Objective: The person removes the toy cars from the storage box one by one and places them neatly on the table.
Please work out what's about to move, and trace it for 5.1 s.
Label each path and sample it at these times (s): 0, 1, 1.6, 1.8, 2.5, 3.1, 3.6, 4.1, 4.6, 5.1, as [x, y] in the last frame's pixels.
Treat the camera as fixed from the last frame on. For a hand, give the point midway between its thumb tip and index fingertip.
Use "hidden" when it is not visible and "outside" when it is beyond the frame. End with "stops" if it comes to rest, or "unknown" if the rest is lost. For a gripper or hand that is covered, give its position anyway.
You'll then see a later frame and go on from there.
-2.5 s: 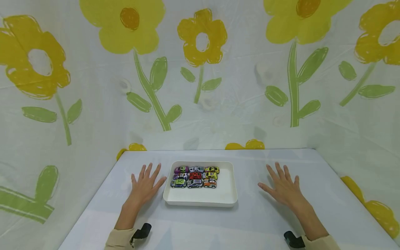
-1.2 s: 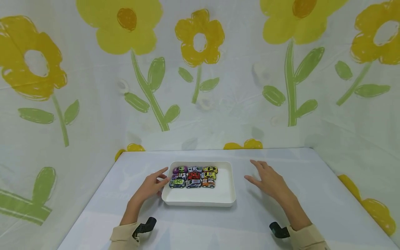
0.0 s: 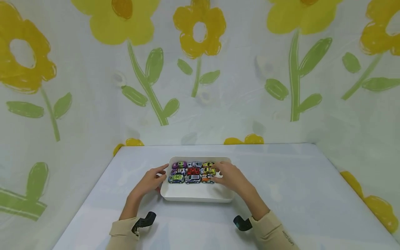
orange and white toy car: [208, 178] [208, 178] [208, 177] [207, 178] [208, 178] [208, 178] [209, 175] [218, 165] [232, 160] [241, 159]
right hand: [210, 176] [207, 179] [207, 180] [207, 180] [207, 180] [207, 180] [209, 177] [218, 169] [232, 163] [242, 162]

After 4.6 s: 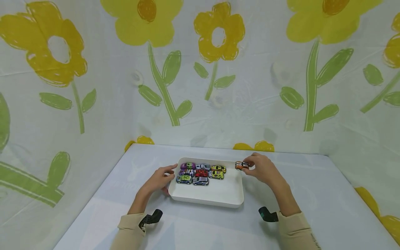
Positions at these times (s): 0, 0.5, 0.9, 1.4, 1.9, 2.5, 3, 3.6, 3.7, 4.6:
orange and white toy car: [242, 165] [252, 165] [253, 168] [253, 171] stops
right hand: [242, 168] [252, 168] [253, 170] [253, 173] [252, 174] [252, 173] [251, 174] [251, 170] [250, 169] [233, 169]

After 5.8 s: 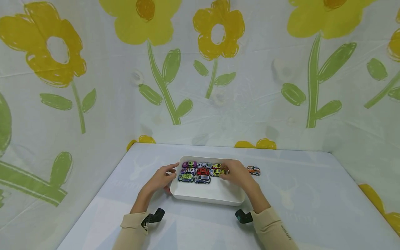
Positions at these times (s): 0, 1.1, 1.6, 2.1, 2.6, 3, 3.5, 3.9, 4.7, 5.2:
yellow and white toy car: [218, 172] [217, 172] [217, 172] [218, 173] [220, 172] [226, 169] [239, 166] [250, 168] [257, 177] [255, 177]
right hand: [219, 174] [219, 175] [218, 175] [219, 175] [221, 174] [227, 172] [242, 169] [253, 171] [259, 179] [258, 180]

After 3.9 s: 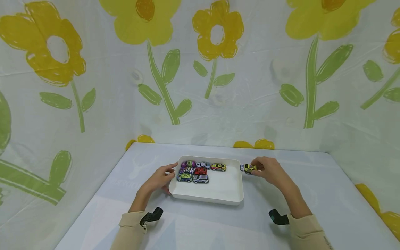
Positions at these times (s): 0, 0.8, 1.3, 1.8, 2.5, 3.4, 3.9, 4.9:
yellow and white toy car: [249, 168] [255, 177] [254, 177] [253, 177] [253, 178] [252, 178] [256, 179] [256, 179]
right hand: [251, 170] [258, 179] [257, 179] [256, 180] [256, 180] [256, 180] [255, 175] [233, 162]

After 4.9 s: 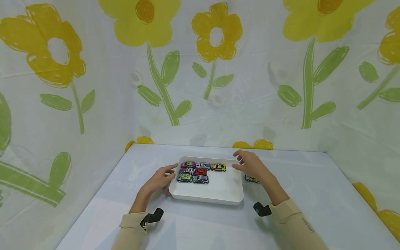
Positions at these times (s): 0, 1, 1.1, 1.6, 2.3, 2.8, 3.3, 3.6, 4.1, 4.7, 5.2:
yellow toy car with red trim: [218, 167] [218, 167] [218, 167] [218, 167] [219, 168] [219, 168] [219, 169] [219, 169] [221, 167] [233, 168] [248, 172]
right hand: [232, 162] [218, 166] [218, 166] [218, 168] [219, 170] [219, 171] [219, 171] [219, 171] [221, 170] [234, 171] [247, 175]

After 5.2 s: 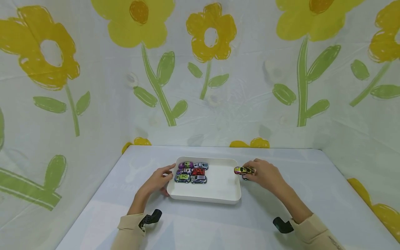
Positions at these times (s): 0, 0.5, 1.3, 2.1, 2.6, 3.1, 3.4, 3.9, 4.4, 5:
yellow toy car with red trim: [244, 171] [251, 176] [253, 184] stops
right hand: [244, 174] [253, 180] [256, 188] [255, 188] [255, 188] [254, 186] [253, 183] [246, 179] [232, 174] [215, 175]

